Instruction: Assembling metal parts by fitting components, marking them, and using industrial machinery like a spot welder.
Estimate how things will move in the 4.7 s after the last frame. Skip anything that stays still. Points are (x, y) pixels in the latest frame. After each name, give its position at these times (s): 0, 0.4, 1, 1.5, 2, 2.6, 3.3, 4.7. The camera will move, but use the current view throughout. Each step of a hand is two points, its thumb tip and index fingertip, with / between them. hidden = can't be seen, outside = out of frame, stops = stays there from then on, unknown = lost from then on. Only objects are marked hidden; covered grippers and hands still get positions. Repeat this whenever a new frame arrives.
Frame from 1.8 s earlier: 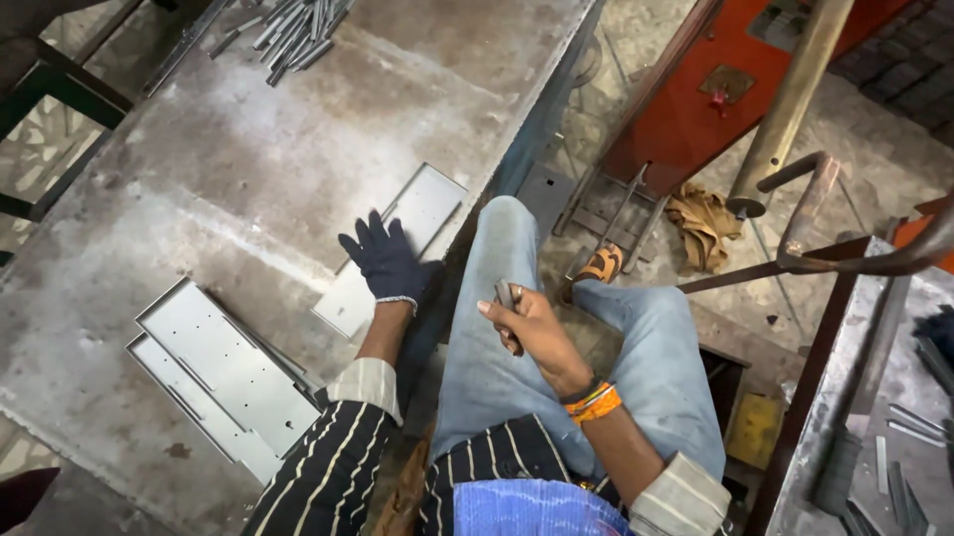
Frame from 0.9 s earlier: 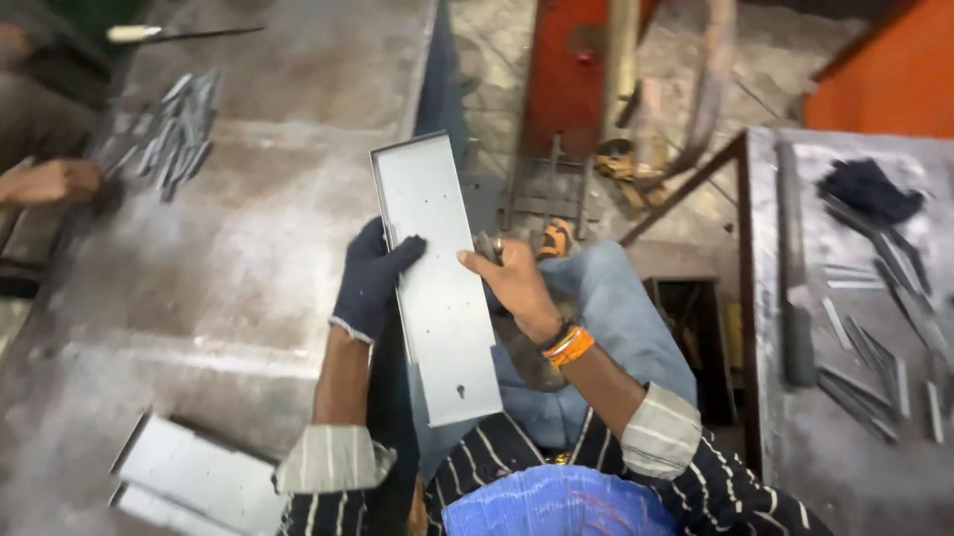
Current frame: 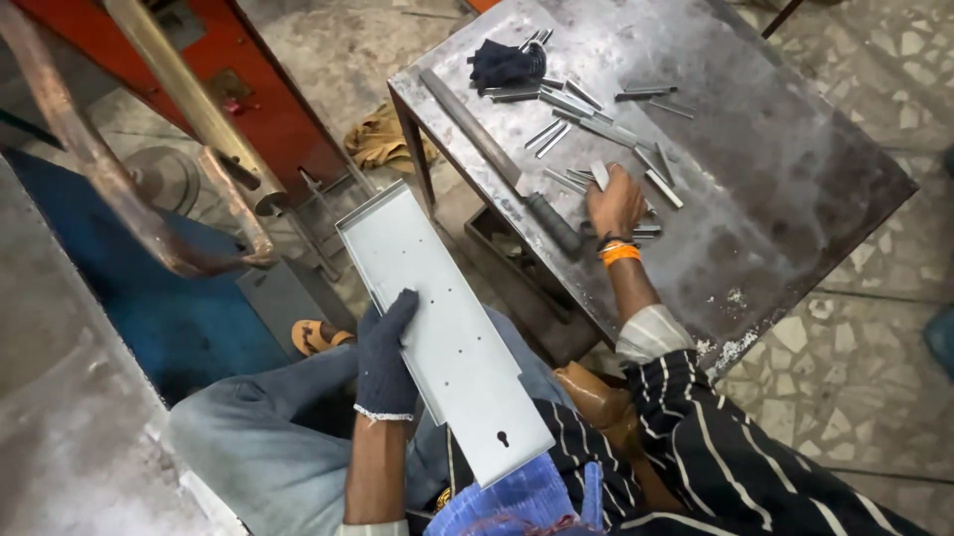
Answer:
gray perforated metal tray panel: (443, 335) (458, 327) (424, 300) (409, 307) (401, 317) (349, 331) (152, 446) (117, 389)
small flat metal strip: (599, 176) (595, 174) (450, 273) (424, 282) (464, 276) (437, 289) (285, 327) (287, 320)
narrow metal channel piece: hidden hidden (426, 268) (415, 277) (442, 253) (407, 259) (250, 304) (246, 290)
left hand: (411, 299)/(417, 282) (421, 295)/(427, 280) (425, 288)/(424, 269) (415, 292)/(414, 273) (403, 299)/(399, 279) (383, 316)/(354, 283) (212, 376)/(191, 343) (166, 320)/(153, 286)
right hand: (589, 180)/(604, 168) (585, 181)/(602, 169) (441, 281)/(452, 261) (428, 292)/(426, 276) (451, 273)/(456, 249) (418, 283)/(409, 243) (256, 334)/(294, 318) (272, 327)/(266, 285)

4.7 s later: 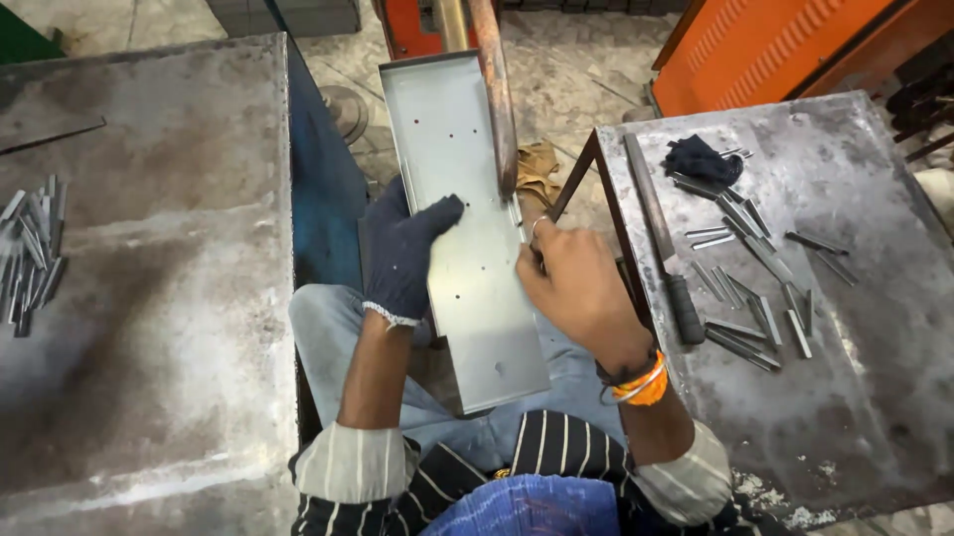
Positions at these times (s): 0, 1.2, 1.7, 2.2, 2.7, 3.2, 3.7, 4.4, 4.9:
gray perforated metal tray panel: (465, 234) (462, 250) (431, 275) (339, 317) (209, 452) outside outside stops
gray perforated metal tray panel: hidden (161, 369) (161, 369) (161, 369) (161, 369) (161, 369) (141, 380) (251, 410) (252, 388)
small flat metal strip: (531, 252) (533, 275) (506, 301) (427, 294) (314, 379) (278, 434) (306, 417) (318, 405) (344, 340)
narrow metal channel piece: (516, 213) (515, 229) (477, 237) (390, 260) hidden hidden hidden hidden hidden
left hand: (455, 206)/(451, 176) (453, 222)/(450, 195) (422, 258)/(416, 235) (345, 300)/(330, 274) (217, 432)/(205, 426) outside (218, 374)/(163, 372) (300, 388)/(215, 382) (232, 368)/(235, 360)
right hand: (523, 251)/(526, 217) (520, 276)/(522, 227) (490, 301)/(499, 261) (392, 295)/(430, 293) (322, 393)/(335, 384) (296, 446)/(292, 443) (317, 427)/(318, 426) (327, 416)/(327, 415) (334, 357)/(337, 333)

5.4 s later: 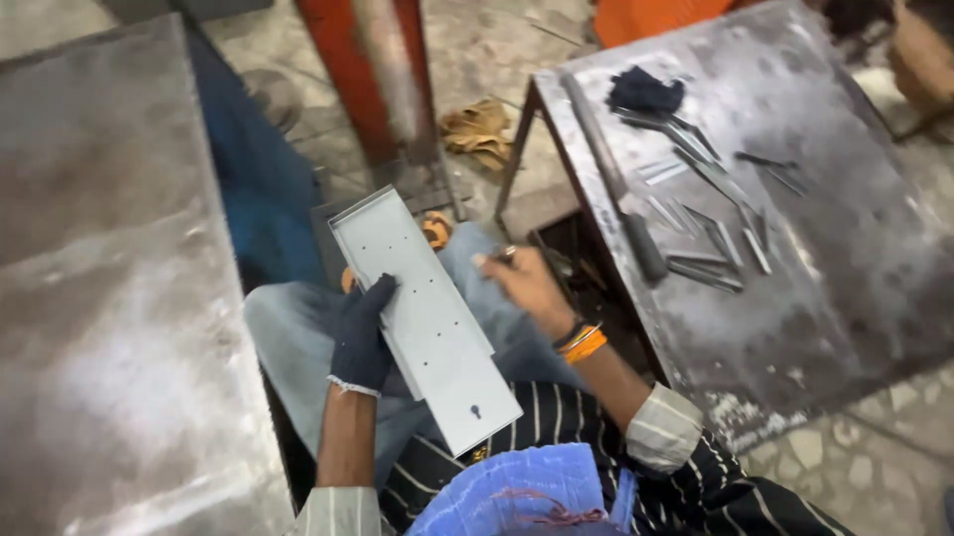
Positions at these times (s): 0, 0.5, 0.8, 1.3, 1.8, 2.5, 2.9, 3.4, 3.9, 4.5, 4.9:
gray perforated metal tray panel: (425, 320) (509, 293) (510, 294) (512, 296) (524, 278) (408, 297) (372, 308) (349, 310) (356, 312) (394, 286) (396, 287)
small flat metal strip: (489, 256) (656, 217) (636, 216) (596, 214) (543, 211) (404, 260) (377, 278) (411, 275) (426, 272) (457, 235) (458, 231)
narrow metal channel piece: hidden hidden hidden (662, 202) (584, 218) (397, 256) (363, 271) (388, 251) (401, 243) (437, 203) (438, 201)
left hand: (388, 283)/(393, 270) (469, 257)/(474, 257) (469, 260)/(474, 260) (469, 260)/(472, 259) (483, 257)/(484, 250) (391, 287)/(382, 272) (363, 293)/(356, 276) (362, 299)/(347, 281) (360, 289)/(344, 267) (385, 258)/(369, 222) (390, 258)/(376, 225)
right hand: (479, 263)/(487, 279) (664, 214)/(679, 211) (656, 214)/(672, 214) (663, 216)/(672, 218) (560, 229)/(566, 229) (409, 271)/(415, 257) (388, 291)/(385, 272) (396, 270)/(397, 243) (408, 266)/(411, 236) (436, 228)/(468, 235) (434, 228)/(459, 232)

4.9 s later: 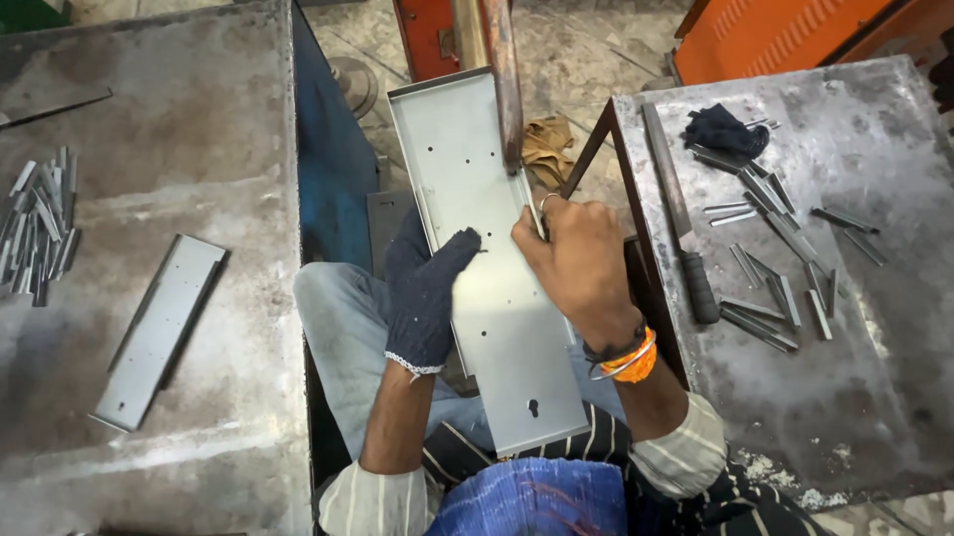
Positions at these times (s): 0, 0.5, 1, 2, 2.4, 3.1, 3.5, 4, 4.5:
gray perforated metal tray panel: (487, 262) (487, 272) (485, 273) (469, 235) (458, 197) (467, 260) (381, 268) (202, 475) outside
small flat metal strip: (538, 225) (535, 222) (537, 223) (547, 249) (538, 216) (539, 272) (478, 255) (286, 410) (280, 433)
narrow metal channel piece: (525, 194) (523, 192) (525, 194) (523, 200) (514, 172) (520, 224) (445, 206) hidden hidden
left hand: (473, 238)/(464, 207) (469, 241)/(461, 208) (469, 240)/(460, 204) (461, 208)/(452, 174) (449, 175)/(440, 140) (459, 224)/(443, 188) (386, 231)/(380, 207) (211, 448)/(199, 443) outside
right hand: (517, 218)/(539, 226) (514, 216)/(541, 231) (518, 218)/(545, 238) (535, 246)/(542, 215) (524, 215)/(542, 207) (527, 264)/(531, 210) (446, 261)/(459, 228) (279, 431)/(308, 415) (289, 441)/(308, 429)

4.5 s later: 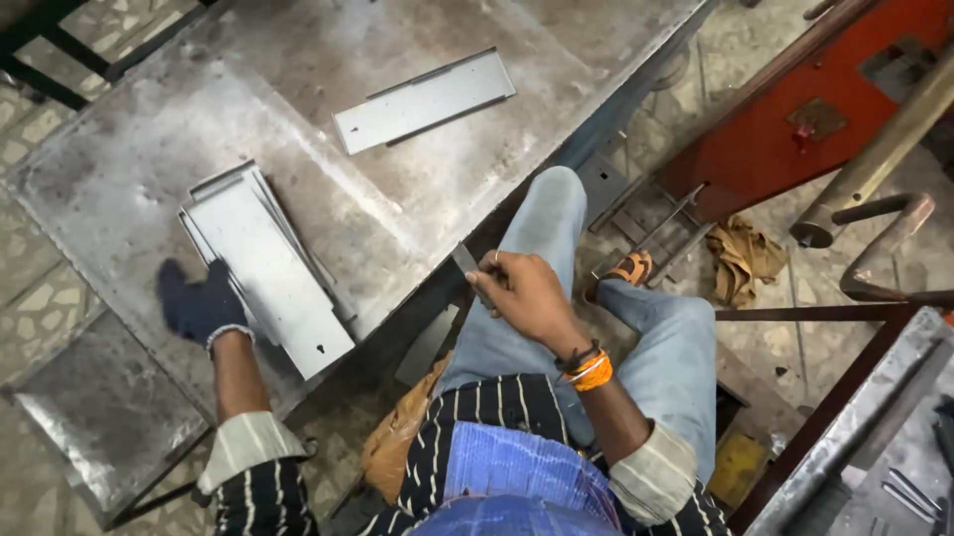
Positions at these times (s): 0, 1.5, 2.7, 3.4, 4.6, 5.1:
gray perforated metal tray panel: (425, 101) (490, 188) (776, 433) (765, 391) (757, 346) (792, 342)
small flat metal strip: (467, 264) (555, 250) outside (771, 397) (793, 376) (838, 384)
narrow metal channel piece: hidden hidden (876, 520) (749, 367) (786, 331) (834, 333)
left hand: (231, 266)/(198, 269) (518, 203)/(469, 143) (787, 380)/(783, 370) (751, 357)/(750, 346) (727, 320)/(725, 304) (765, 332)/(765, 289)
right hand: (470, 277)/(482, 281) (558, 250)/(553, 251) outside (762, 400)/(780, 401) (790, 355)/(824, 337) (838, 357)/(879, 337)

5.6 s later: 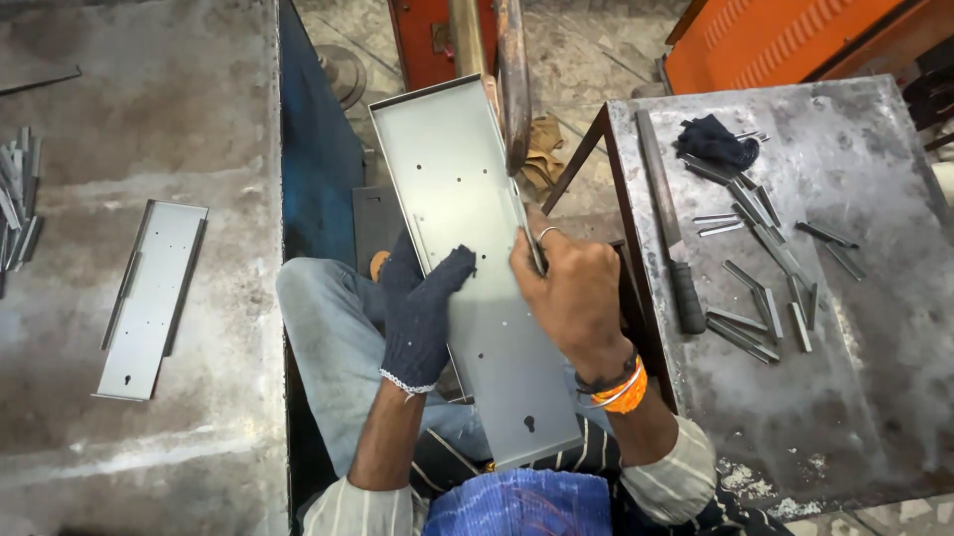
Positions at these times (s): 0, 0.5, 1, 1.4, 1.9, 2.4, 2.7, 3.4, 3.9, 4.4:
gray perforated metal tray panel: (477, 272) (484, 273) (481, 254) (471, 201) (474, 204) (470, 221) (404, 263) outside outside outside
small flat metal strip: (534, 250) (538, 240) (541, 236) (545, 233) (544, 239) (545, 261) (491, 251) (234, 433) (250, 469) (250, 422)
narrow metal channel piece: (519, 208) (525, 208) (524, 190) (526, 183) (529, 198) (528, 199) (463, 202) hidden hidden hidden
left hand: (463, 255)/(458, 232) (469, 246)/(466, 228) (470, 219)/(464, 197) (458, 165)/(457, 147) (461, 163)/(460, 140) (460, 190)/(457, 165) (404, 229)/(400, 206) (150, 532)/(156, 533) outside (181, 406)/(136, 384)
right hand: (517, 236)/(533, 229) (519, 229)/(531, 217) (522, 221)/(543, 216) (535, 229)/(537, 184) (529, 228)/(532, 187) (528, 258)/(547, 259) (453, 247)/(487, 241) (227, 447)/(251, 440) (244, 491)/(262, 479) (246, 433)/(262, 427)

